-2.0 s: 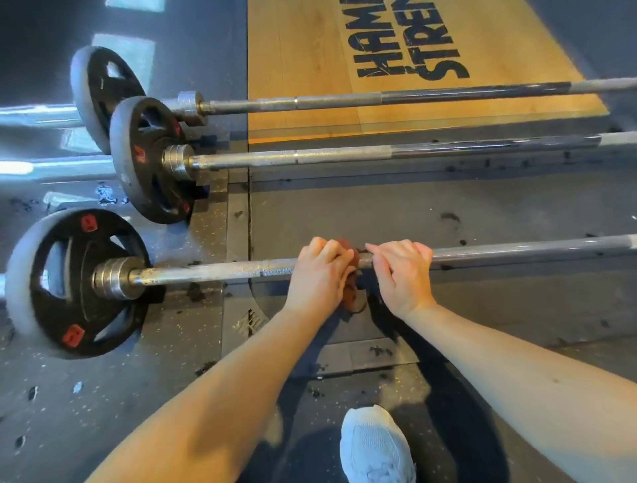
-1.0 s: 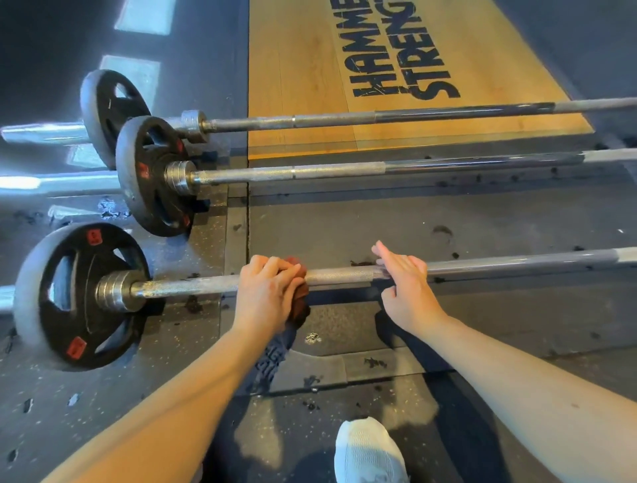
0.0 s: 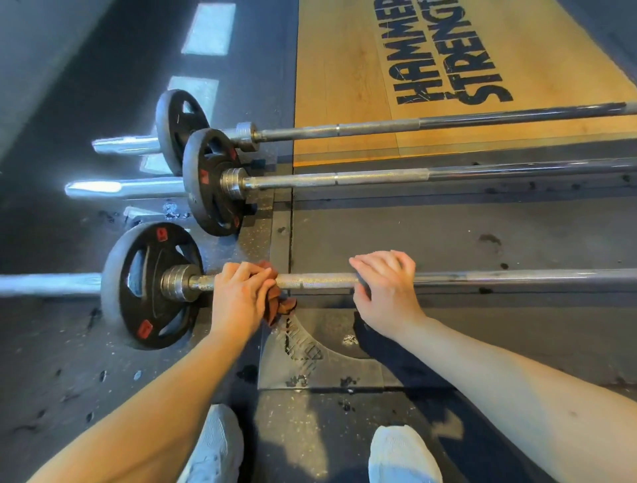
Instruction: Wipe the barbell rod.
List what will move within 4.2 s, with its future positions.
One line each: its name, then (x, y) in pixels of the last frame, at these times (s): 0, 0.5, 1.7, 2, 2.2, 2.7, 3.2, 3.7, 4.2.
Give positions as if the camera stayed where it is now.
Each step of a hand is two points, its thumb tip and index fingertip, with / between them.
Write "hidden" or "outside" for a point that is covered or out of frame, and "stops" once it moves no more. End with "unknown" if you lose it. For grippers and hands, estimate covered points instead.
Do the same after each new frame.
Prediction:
reddish-brown cloth: (273, 296) (278, 297) (281, 304) (225, 285) (284, 291) (308, 287) (236, 287) (289, 303) (322, 303)
left hand: (265, 282)/(266, 275) (269, 278)/(269, 273) (269, 278)/(272, 274) (230, 277)/(230, 272) (275, 280)/(277, 271) (302, 281)/(306, 278) (230, 274)/(233, 273) (282, 274)/(282, 268) (307, 272)/(310, 277)
right hand: (357, 282)/(352, 264) (337, 281)/(332, 273) (336, 284)/(331, 274) (336, 282)/(331, 272) (336, 283)/(331, 273) (336, 283)/(330, 272) (333, 282)/(329, 271) (331, 276)/(329, 263) (337, 274)/(333, 254)

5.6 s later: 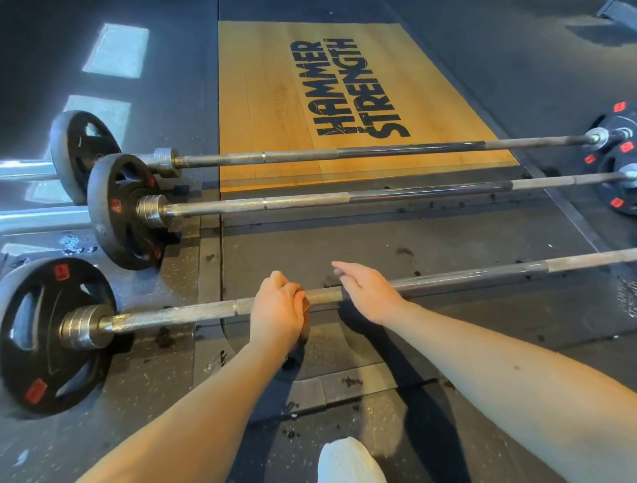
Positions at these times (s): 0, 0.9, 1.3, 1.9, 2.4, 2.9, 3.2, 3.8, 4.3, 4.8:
reddish-brown cloth: (304, 315) (296, 310) (310, 320) (339, 316) (271, 312) (271, 326) (176, 336) (181, 339) (212, 331) (229, 329)
left hand: (303, 287)/(302, 289) (300, 289)/(301, 297) (310, 293)/(309, 291) (342, 287)/(337, 290) (279, 297)/(280, 303) (267, 302)/(267, 296) (154, 315)/(156, 306) (159, 316)/(162, 307) (199, 319)/(202, 310) (222, 316)/(220, 305)
right hand: (345, 280)/(333, 267) (357, 298)/(346, 277) (355, 296)/(347, 286) (357, 291)/(348, 283) (359, 294)/(350, 284) (333, 298)/(325, 279) (271, 312)/(261, 294) (249, 308)/(242, 307) (259, 305)/(242, 301) (275, 304)/(257, 290)

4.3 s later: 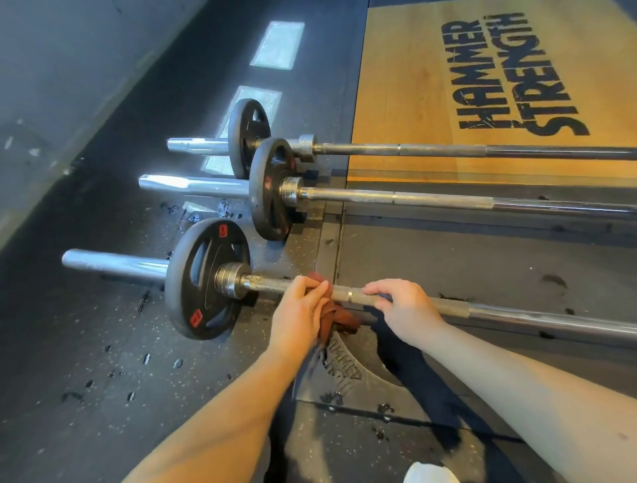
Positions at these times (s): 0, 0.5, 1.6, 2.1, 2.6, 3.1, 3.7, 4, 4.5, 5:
reddish-brown cloth: (330, 310) (345, 312) (404, 323) (407, 323) (461, 339) (347, 306) (323, 313) (364, 307) (269, 297) (397, 325)
left hand: (322, 295)/(325, 287) (341, 298)/(340, 288) (419, 294)/(416, 300) (422, 291)/(420, 295) (470, 305)/(470, 310) (350, 285)/(350, 285) (314, 290)/(317, 280) (367, 303)/(367, 301) (263, 279)/(265, 276) (404, 290)/(402, 289)
right hand: (377, 297)/(361, 289) (394, 300)/(377, 282) (466, 318)/(458, 314) (470, 308)/(462, 304) (510, 299)/(491, 275) (466, 316)/(443, 291) (431, 315)/(416, 290) (423, 316)/(410, 289) (413, 316)/(402, 290) (446, 301)/(439, 268)

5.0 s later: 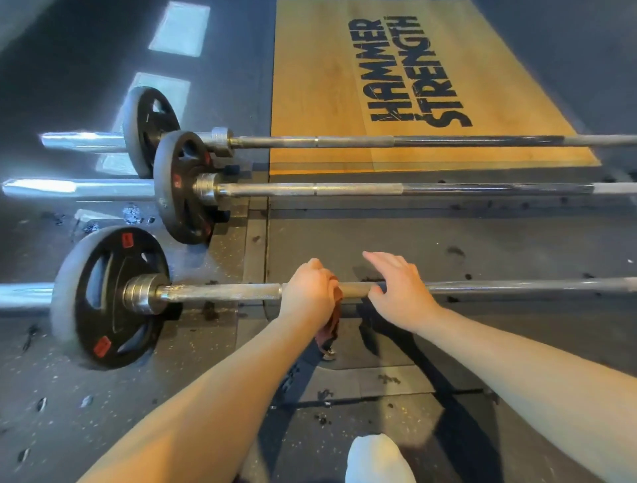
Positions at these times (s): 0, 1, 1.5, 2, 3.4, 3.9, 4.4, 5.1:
reddish-brown cloth: (330, 314) (381, 301) (297, 305) (333, 317) (329, 316) (337, 316) (382, 299) (278, 306)
left hand: (334, 280)/(332, 279) (382, 293)/(380, 281) (301, 289)/(303, 289) (332, 291)/(332, 282) (326, 285)/(327, 291) (339, 283)/(339, 287) (380, 286)/(378, 285) (281, 291)/(281, 286)
right hand: (372, 284)/(363, 254) (408, 286)/(397, 252) (387, 297)/(379, 276) (378, 297)/(375, 278) (374, 299)/(365, 263) (387, 302)/(388, 293) (395, 300)/(388, 262) (380, 303)/(373, 280)

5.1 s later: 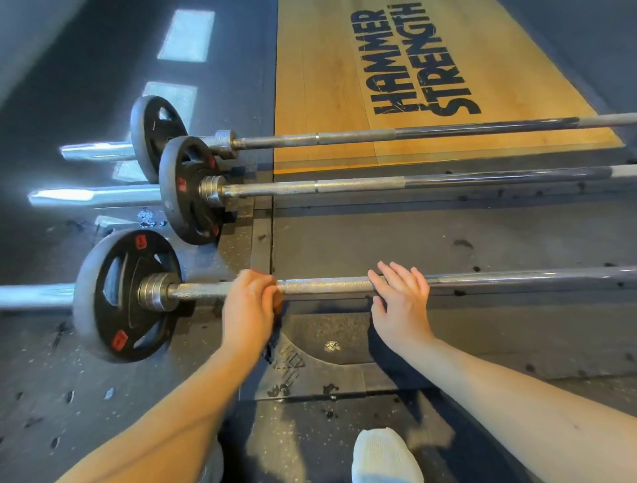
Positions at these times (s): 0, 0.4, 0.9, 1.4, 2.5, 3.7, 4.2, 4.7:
reddish-brown cloth: (277, 301) (333, 301) (210, 301) (346, 291) (373, 281) (361, 279) (526, 268) (386, 278)
left hand: (279, 286)/(279, 282) (327, 287)/(327, 283) (200, 282)/(206, 289) (338, 261)/(343, 263) (257, 289)/(255, 280) (326, 277)/(325, 275) stops
right hand: (379, 295)/(371, 273) (372, 296)/(364, 273) (359, 300)/(352, 273) (355, 290)/(353, 259) (389, 307)/(368, 290) (376, 299)/(357, 278) (531, 277)/(531, 258) (378, 294)/(369, 263)

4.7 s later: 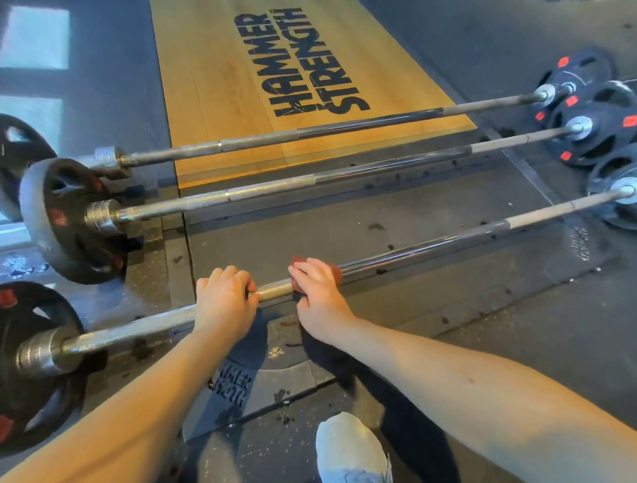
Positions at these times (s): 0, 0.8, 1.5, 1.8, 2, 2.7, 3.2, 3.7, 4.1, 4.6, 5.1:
reddish-brown cloth: (314, 275) (294, 290) (193, 319) (110, 304) outside hidden outside (22, 351) (18, 348) (13, 376) (7, 401)
steel barbell with black plates: (314, 281) (314, 281) (314, 281) (314, 281) (314, 281) (314, 281) (314, 281) (314, 281) (257, 295) (262, 312) (262, 325)
left hand: (256, 285)/(254, 286) (253, 291)/(250, 286) (132, 320)/(133, 315) (48, 294)/(55, 260) outside unknown
right hand: (308, 292)/(295, 264) (303, 294)/(285, 271) (190, 311)/(174, 280) (80, 291)/(87, 257) outside unknown

